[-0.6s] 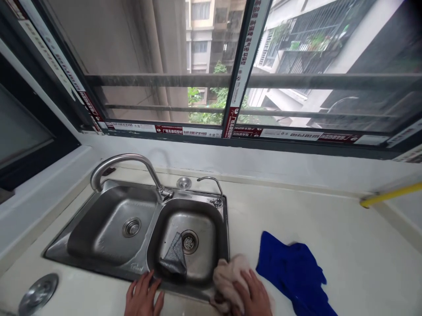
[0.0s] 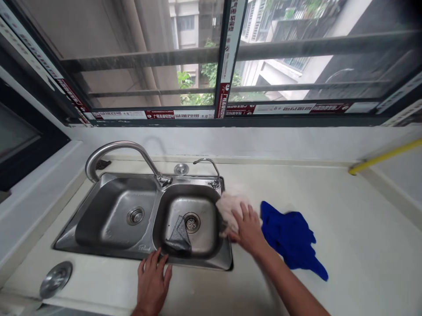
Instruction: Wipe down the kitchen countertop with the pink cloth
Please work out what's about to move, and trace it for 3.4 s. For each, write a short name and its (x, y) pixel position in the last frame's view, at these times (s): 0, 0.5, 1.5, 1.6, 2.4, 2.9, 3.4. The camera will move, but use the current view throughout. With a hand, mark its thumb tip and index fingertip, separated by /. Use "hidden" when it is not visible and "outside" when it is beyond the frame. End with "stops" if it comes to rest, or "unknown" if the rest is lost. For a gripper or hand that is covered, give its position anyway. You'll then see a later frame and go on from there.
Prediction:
pink cloth: (232, 213) (300, 288) (103, 297) (105, 284) (125, 258) (213, 306) (203, 300)
left hand: (167, 267)/(167, 257) (168, 267)/(170, 254) outside outside outside outside outside
right hand: (231, 249)/(236, 231) (285, 306)/(294, 298) outside/(104, 301) (111, 297)/(109, 281) (114, 275)/(118, 262) outside outside/(198, 311)

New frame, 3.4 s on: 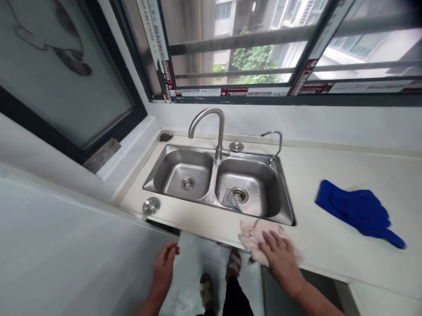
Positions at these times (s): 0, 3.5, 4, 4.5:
pink cloth: (262, 241) (268, 176) (240, 152) (253, 150)
left hand: (175, 247)/(176, 247) (191, 205)/(191, 200) unknown
right hand: (267, 254)/(259, 247) (270, 168)/(268, 169) (238, 152)/(237, 149) (248, 148)/(251, 145)

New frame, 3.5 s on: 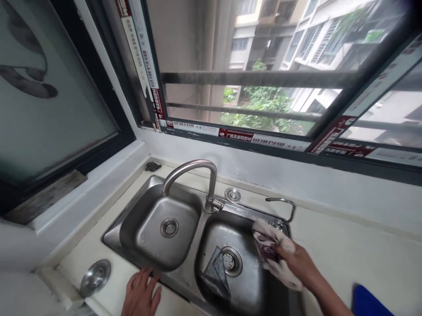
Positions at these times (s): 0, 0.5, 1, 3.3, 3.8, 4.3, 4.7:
pink cloth: (274, 252) (240, 204) (257, 203) (256, 205) (264, 213) (272, 256) (294, 234)
right hand: (278, 241)/(276, 239) (236, 204)/(237, 198) (250, 199)/(254, 194) (252, 210)/(251, 201) (258, 214)/(264, 213) (272, 246)/(268, 241) (297, 221)/(308, 219)

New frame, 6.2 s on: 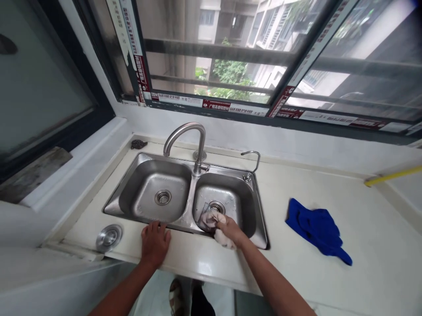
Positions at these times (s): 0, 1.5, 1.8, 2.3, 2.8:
pink cloth: (218, 226) (182, 212) (186, 207) (183, 205) (175, 194)
left hand: (166, 231)/(166, 225) (163, 236)/(164, 225) (163, 237)/(164, 226) (165, 232)/(165, 225) (183, 218)/(171, 195)
right hand: (217, 221)/(215, 217) (178, 218)/(174, 213) (183, 216)/(181, 209) (183, 203)/(181, 198) (174, 189)/(172, 190)

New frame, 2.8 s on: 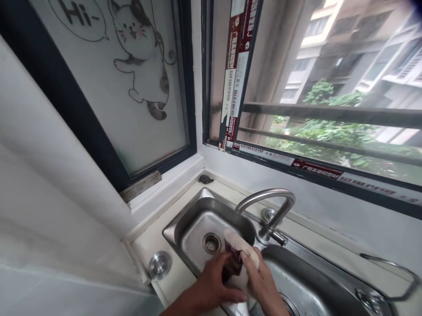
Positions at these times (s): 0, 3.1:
pink cloth: (240, 259) (228, 216)
left hand: (246, 303)/(233, 255) (235, 231)/(225, 207)
right hand: (242, 254)/(237, 249) (228, 205)/(227, 211)

